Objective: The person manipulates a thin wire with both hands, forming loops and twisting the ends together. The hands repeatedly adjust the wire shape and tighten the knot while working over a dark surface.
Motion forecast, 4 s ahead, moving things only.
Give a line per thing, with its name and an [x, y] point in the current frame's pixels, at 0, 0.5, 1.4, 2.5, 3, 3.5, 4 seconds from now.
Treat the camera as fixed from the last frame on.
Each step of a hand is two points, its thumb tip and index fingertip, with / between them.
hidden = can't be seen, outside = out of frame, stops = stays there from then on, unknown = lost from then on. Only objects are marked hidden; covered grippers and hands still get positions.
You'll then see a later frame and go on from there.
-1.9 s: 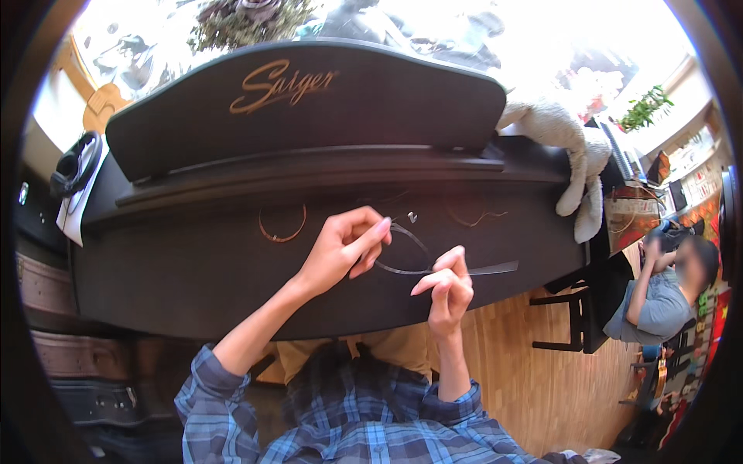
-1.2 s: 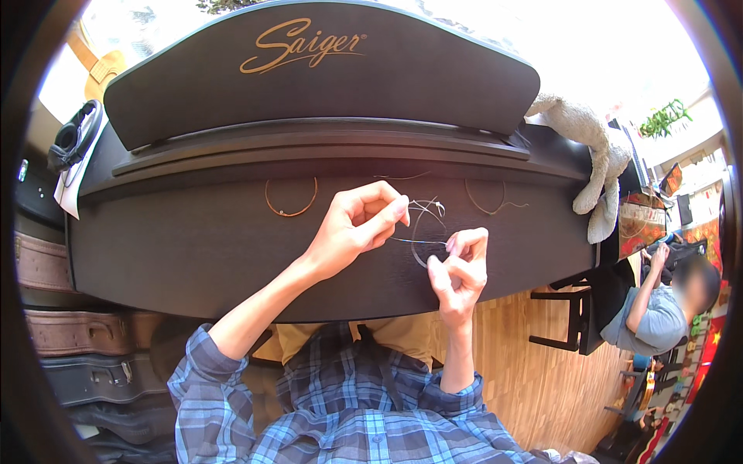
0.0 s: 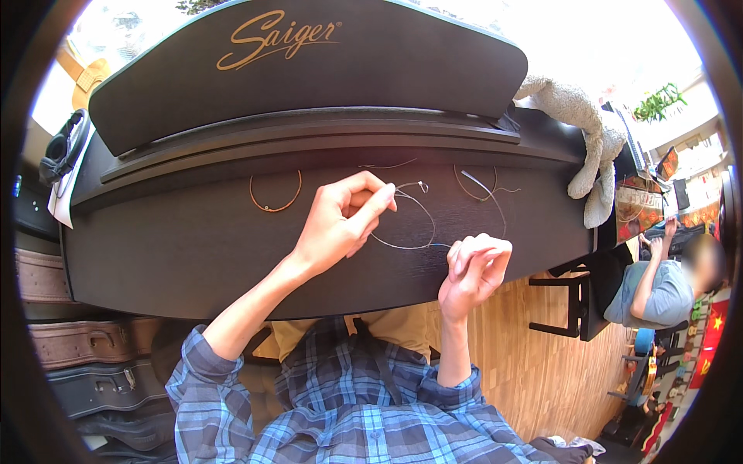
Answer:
thin silver wire string: [403, 220] [387, 204] [420, 229] [414, 249] [415, 250] [399, 247] [397, 220]
left hand: [390, 193]/[388, 210] [373, 174]/[377, 192] [405, 231]/[405, 237] [409, 237]/[409, 247] [404, 231]/[410, 234] [394, 206]/[395, 221] [379, 185]/[385, 201]
right hand: [487, 248]/[475, 247] [406, 265]/[410, 271] [432, 223]/[444, 213] [424, 239]/[415, 216] [399, 267]/[404, 215] [473, 255]/[464, 190] [434, 234]/[445, 202]

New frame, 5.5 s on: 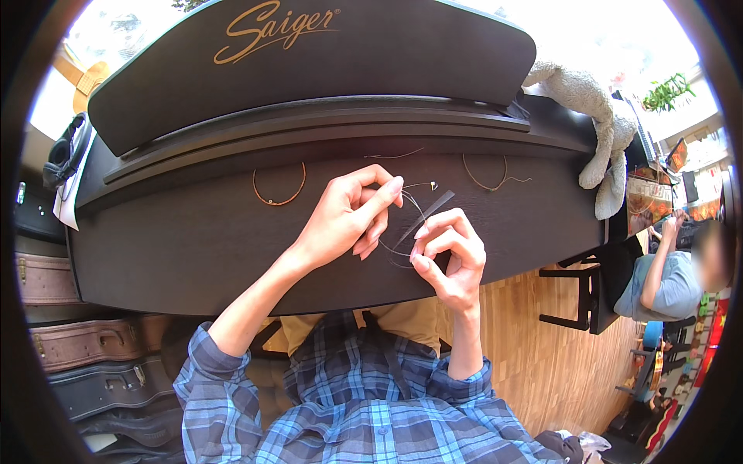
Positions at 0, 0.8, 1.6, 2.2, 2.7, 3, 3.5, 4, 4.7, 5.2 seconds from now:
thin silver wire string: [399, 222] [414, 215] [419, 212] [418, 215] [421, 215] [418, 215] [425, 211] [413, 200] [422, 214] [422, 228]
left hand: [396, 183]/[394, 205] [397, 190]/[397, 207] [407, 210]/[408, 221] [405, 211]/[406, 222] [410, 212]/[408, 217] [403, 199]/[405, 217] [410, 206]/[414, 219] [390, 175]/[393, 199] [402, 204]/[400, 222] [403, 206]/[401, 228]
right hand: [404, 259]/[423, 259] [426, 229]/[440, 240] [438, 223]/[438, 230] [442, 222]/[439, 232] [437, 223]/[436, 233] [436, 224]/[436, 233] [433, 229]/[428, 226] [420, 252]/[422, 251] [440, 223]/[457, 221] [491, 233]/[462, 194]

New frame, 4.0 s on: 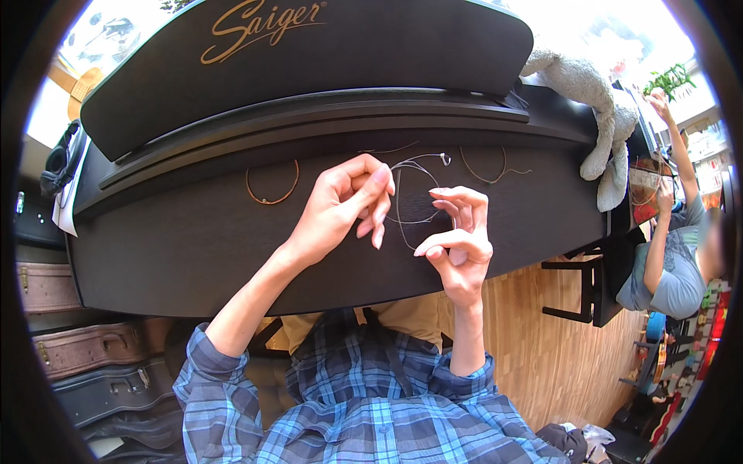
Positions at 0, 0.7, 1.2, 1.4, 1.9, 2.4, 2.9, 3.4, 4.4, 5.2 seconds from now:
thin silver wire string: [410, 195] [419, 209] [419, 224] [419, 233] [428, 247] [428, 246] [428, 247] [424, 240] [370, 247] [400, 252]
left hand: [384, 170]/[389, 194] [398, 199]/[396, 218] [399, 202]/[398, 224] [400, 205]/[398, 227] [412, 220]/[406, 240] [412, 219]/[406, 238] [411, 221]/[408, 238] [407, 211]/[405, 232] [378, 193]/[372, 222] [402, 210]/[401, 230]
right hand: [418, 248]/[420, 247] [439, 217]/[455, 215] [490, 228]/[460, 188] [485, 211]/[453, 187] [412, 235]/[419, 219] [415, 229]/[423, 214] [416, 229]/[423, 214] [413, 228]/[419, 214] [455, 209]/[473, 190] [425, 249]/[415, 205]

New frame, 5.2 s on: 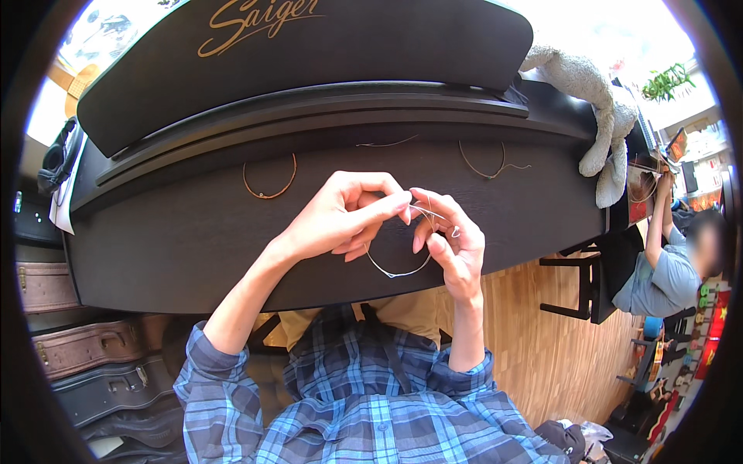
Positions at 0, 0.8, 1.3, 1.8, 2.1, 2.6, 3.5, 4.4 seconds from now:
thin silver wire string: [401, 240] [401, 235] [403, 217] [404, 239] [403, 236] [401, 242] [396, 232] [398, 225]
left hand: [402, 197]/[401, 218] [406, 195]/[400, 216] [391, 175]/[395, 196] [412, 210]/[407, 223] [413, 206]/[406, 218] [416, 220]/[412, 226] [415, 225]/[404, 216] [412, 201]/[413, 204]
right hand: [425, 237]/[415, 193] [463, 208]/[466, 196] [473, 194]/[485, 177] [449, 206]/[441, 205] [486, 203]/[472, 201] [472, 200]/[463, 201] [421, 217]/[437, 217] [420, 220]/[428, 221]

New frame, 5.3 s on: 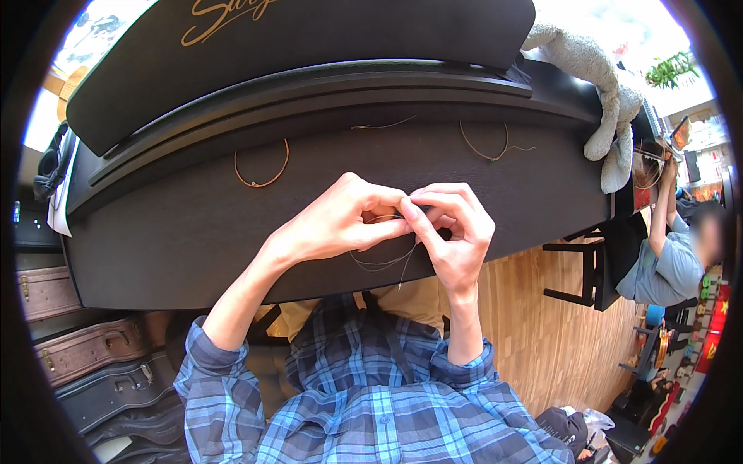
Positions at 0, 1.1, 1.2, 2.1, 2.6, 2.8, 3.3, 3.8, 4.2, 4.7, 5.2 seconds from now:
thin silver wire string: [387, 244] [398, 243] [398, 241] [410, 215] [406, 213] [401, 194] [397, 184] [400, 188] [397, 184] [404, 184] [410, 188]
left hand: [407, 228]/[409, 218] [414, 223]/[422, 211] [418, 223]/[425, 216] [402, 183]/[399, 222] [401, 179]/[399, 217] [384, 159]/[391, 199] [372, 144]/[387, 183] [381, 150]/[390, 188] [371, 143]/[386, 182] [380, 155]/[392, 190] [392, 169]/[395, 202]
right hand: [405, 208]/[414, 196] [424, 193]/[428, 191] [436, 192]/[436, 191] [504, 189]/[490, 180] [475, 191]/[456, 183] [478, 203]/[452, 192] [435, 218]/[445, 201] [422, 222]/[446, 193] [419, 216]/[451, 182] [420, 213]/[449, 184] [428, 204]/[442, 192]

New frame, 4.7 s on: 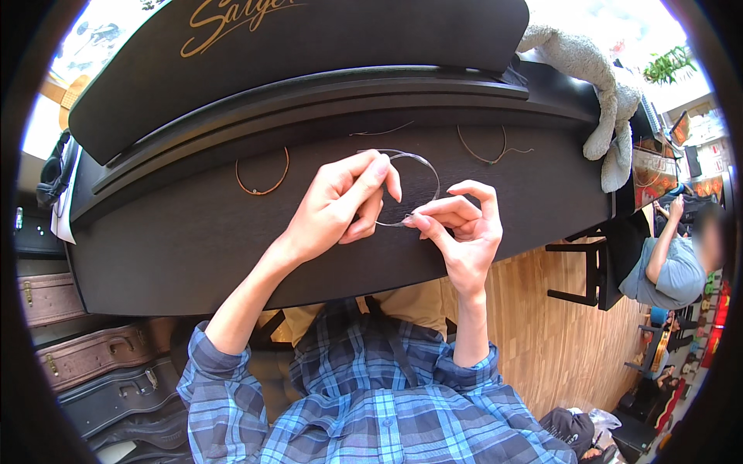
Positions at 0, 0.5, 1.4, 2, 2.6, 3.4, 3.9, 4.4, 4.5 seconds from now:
thin silver wire string: [403, 189] [408, 193] [400, 183] [394, 179] [395, 179] [413, 211] stops
left hand: [378, 161]/[390, 196] [390, 175]/[394, 207] [380, 162]/[385, 196] [367, 148]/[377, 184] [368, 152]/[376, 187] [411, 205]/[406, 209] [404, 188]/[412, 196] [405, 195]/[406, 197] [407, 201]/[404, 198]
right hand: [419, 217]/[448, 188] [427, 208]/[441, 197] [402, 222]/[397, 201] [418, 217]/[419, 206] [409, 224]/[412, 208] [434, 205]/[433, 189] [442, 203]/[430, 189] stops

